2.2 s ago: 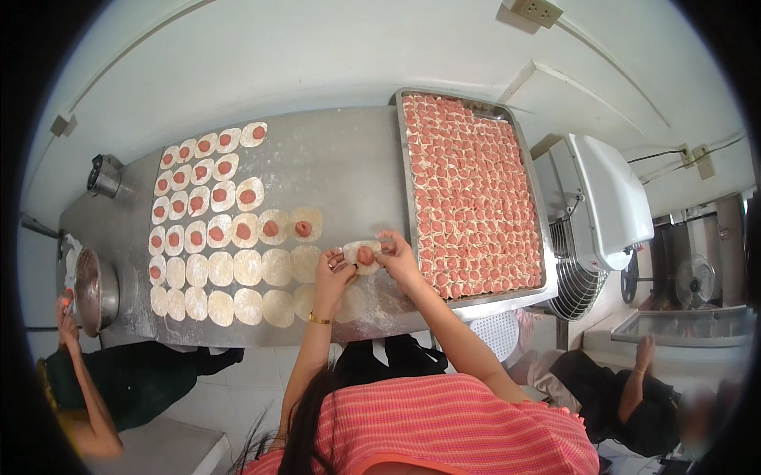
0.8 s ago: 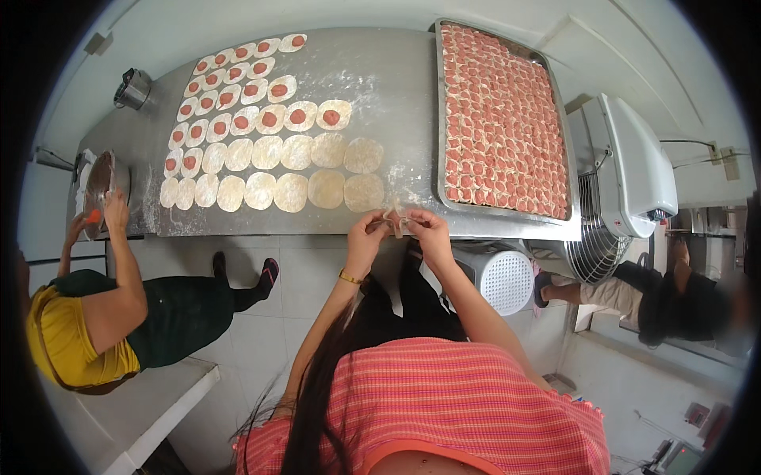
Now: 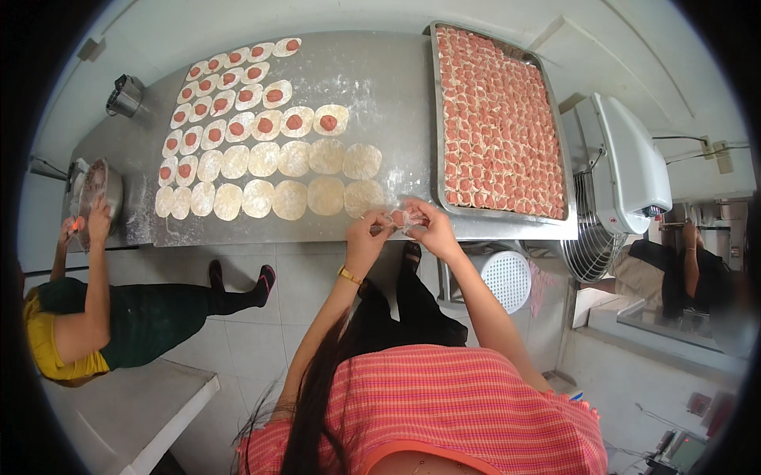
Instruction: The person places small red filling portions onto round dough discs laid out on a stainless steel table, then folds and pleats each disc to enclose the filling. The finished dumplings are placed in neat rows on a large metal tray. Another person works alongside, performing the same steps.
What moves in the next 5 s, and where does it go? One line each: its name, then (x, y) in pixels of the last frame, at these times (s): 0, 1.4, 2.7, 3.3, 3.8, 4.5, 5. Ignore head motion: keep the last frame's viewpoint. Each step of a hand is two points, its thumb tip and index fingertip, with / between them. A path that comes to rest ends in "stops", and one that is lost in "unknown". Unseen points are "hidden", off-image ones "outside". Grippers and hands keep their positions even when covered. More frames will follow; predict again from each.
dough disc with red filling (dumpling): (400, 218) (389, 220) hidden hidden (514, 105) (510, 55) (497, 56)
left hand: (390, 228)/(385, 219) (392, 227)/(386, 219) (378, 196)/(398, 190) (385, 199)/(401, 194) (425, 112)/(429, 111) (489, 52)/(490, 50) (482, 55)/(481, 58)
right hand: (410, 229)/(404, 207) (405, 225)/(398, 220) (377, 212)/(379, 203) (387, 218)/(387, 208) (514, 108)/(516, 95) (508, 55)/(510, 52) (498, 56)/(499, 55)

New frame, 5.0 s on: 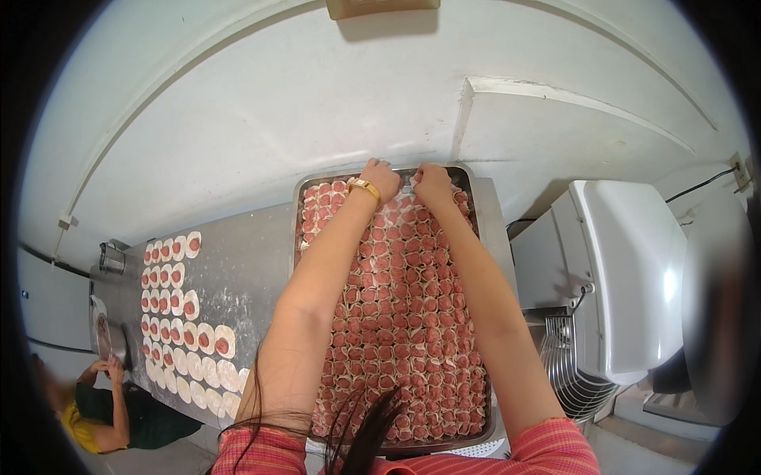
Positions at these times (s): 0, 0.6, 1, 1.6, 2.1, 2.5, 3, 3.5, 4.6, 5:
dough disc with red filling (dumpling): (224, 342) (224, 342) (224, 342) (224, 342) (224, 342) (224, 342) (224, 342) (233, 344) (288, 434) (286, 438)
left hand: (391, 190)/(393, 193) (387, 193)/(390, 189) (385, 188)/(391, 174) (297, 225)/(310, 200) (235, 339)/(239, 314) (181, 383)/(183, 373) (174, 375)/(171, 368) (237, 375)/(237, 365) (287, 415)/(296, 409) (290, 427)/(294, 417)
right hand: (416, 180)/(419, 176) (405, 180)/(412, 178) (405, 183)/(407, 175) (401, 183)/(406, 182) (409, 174)/(422, 180) (453, 157)/(457, 148) (275, 296)/(265, 279) (260, 336)/(263, 325) (310, 428)/(312, 422) (309, 433)/(307, 424)

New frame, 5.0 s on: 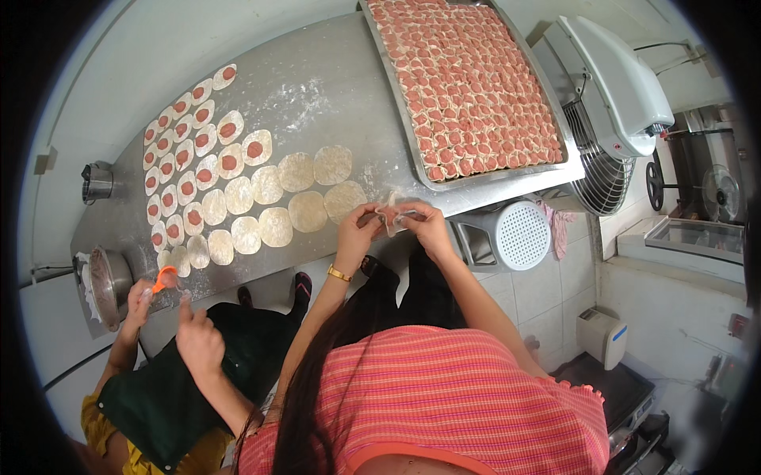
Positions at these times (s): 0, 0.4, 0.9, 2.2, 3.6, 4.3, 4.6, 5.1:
dough disc with red filling (dumpling): (390, 215) (393, 211) (392, 214) (388, 216) outside (446, 1) outside (452, 2)
left hand: (381, 218)/(380, 206) (381, 218)/(379, 211) (384, 226)/(382, 216) (391, 223)/(380, 218) (278, 209)/(272, 210) (312, 203)/(305, 202) (326, 205)/(319, 203) (332, 202)/(323, 201)
right hand: (402, 221)/(398, 208) (404, 220)/(402, 204) (403, 221)/(398, 198) (404, 218)/(392, 207) (465, 1)/outside (444, 12)/(438, 12) (447, 12)/(440, 12) (453, 10)/(447, 10)

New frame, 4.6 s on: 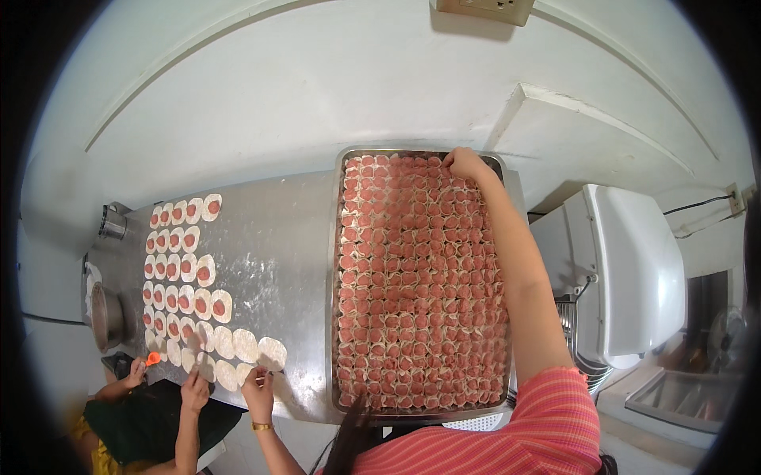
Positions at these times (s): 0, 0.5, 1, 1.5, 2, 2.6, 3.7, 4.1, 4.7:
dough disc with red filling (dumpling): (447, 164) (463, 160) hidden hidden hidden hidden hidden hidden hidden
dough disc with red filling (dumpling): (206, 336) (206, 336) (206, 336) (205, 339) (262, 388) (307, 409) stops
left hand: (267, 375)/(264, 369) (271, 376)/(266, 370) (208, 362)/(204, 359) (212, 339)/(213, 337) (261, 383)/(268, 369) (309, 403)/(311, 392) (313, 407)/(308, 394) (318, 408)/(316, 398) (318, 408)/(313, 398)
right hand: (450, 172)/(445, 169) (464, 164)/(459, 161) (390, 194)/(374, 185) (245, 349)/(237, 342) (294, 381)/(291, 378) (325, 407)/(324, 398) (322, 406)/(315, 396) (328, 406)/(323, 399) (330, 408)/(320, 399)

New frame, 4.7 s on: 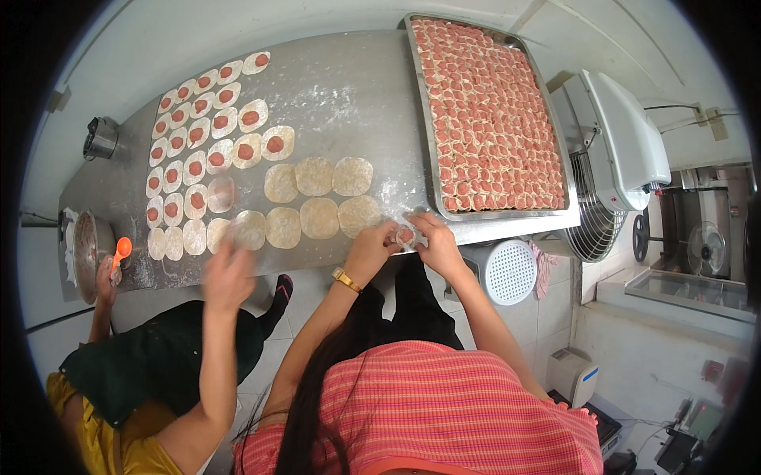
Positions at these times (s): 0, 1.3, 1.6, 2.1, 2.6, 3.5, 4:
dough disc with red filling (dumpling): (404, 235) (467, 145) (522, 55) (499, 39) (487, 42) (486, 36) (481, 44)
left hand: (403, 244)/(395, 232) (425, 146)/(433, 148) (474, 40)/(478, 34) (473, 43)/(474, 44) (476, 46)/(474, 45) (480, 34)/(475, 31) (467, 23)/(464, 18)
right hand: (419, 238)/(409, 225) (466, 158)/(460, 135) (516, 61)/(516, 51) (494, 40)/(495, 37) (486, 43)/(484, 42) (484, 42)/(486, 38) (477, 44)/(479, 46)

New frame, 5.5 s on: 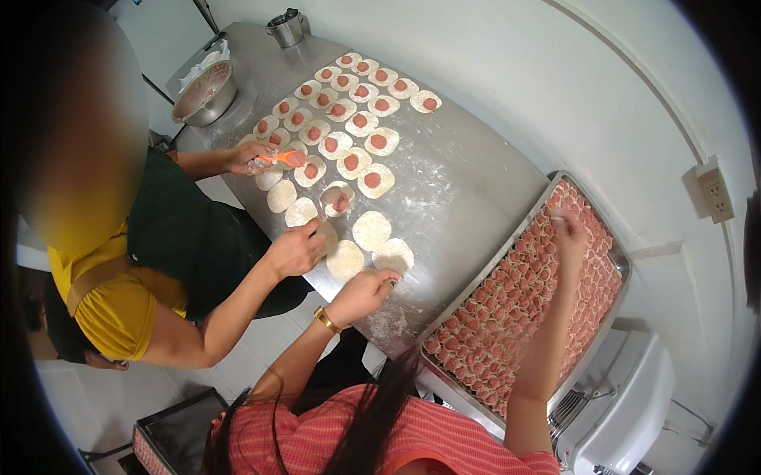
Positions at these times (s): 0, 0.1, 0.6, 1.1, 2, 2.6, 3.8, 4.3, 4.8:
dough disc with red filling (dumpling): (375, 180) (375, 180) (381, 181) (369, 267) (369, 313) (376, 321) (379, 323) (376, 319) (368, 312)
left hand: (387, 284)/(396, 277) (385, 287)/(393, 279) (339, 268)/(346, 262) (364, 266)/(374, 262) (364, 301)/(368, 297) (369, 312)/(371, 307) (376, 319)/(381, 307) (378, 320)/(382, 310) (374, 312)/(378, 304)
right hand: (557, 222)/(556, 211) (498, 216)/(496, 204) (398, 190)/(404, 185) (390, 275)/(395, 262) (382, 316)/(387, 306) (385, 327)/(393, 313) (393, 328)/(394, 313) (394, 327)/(393, 312) (384, 326)/(387, 309)

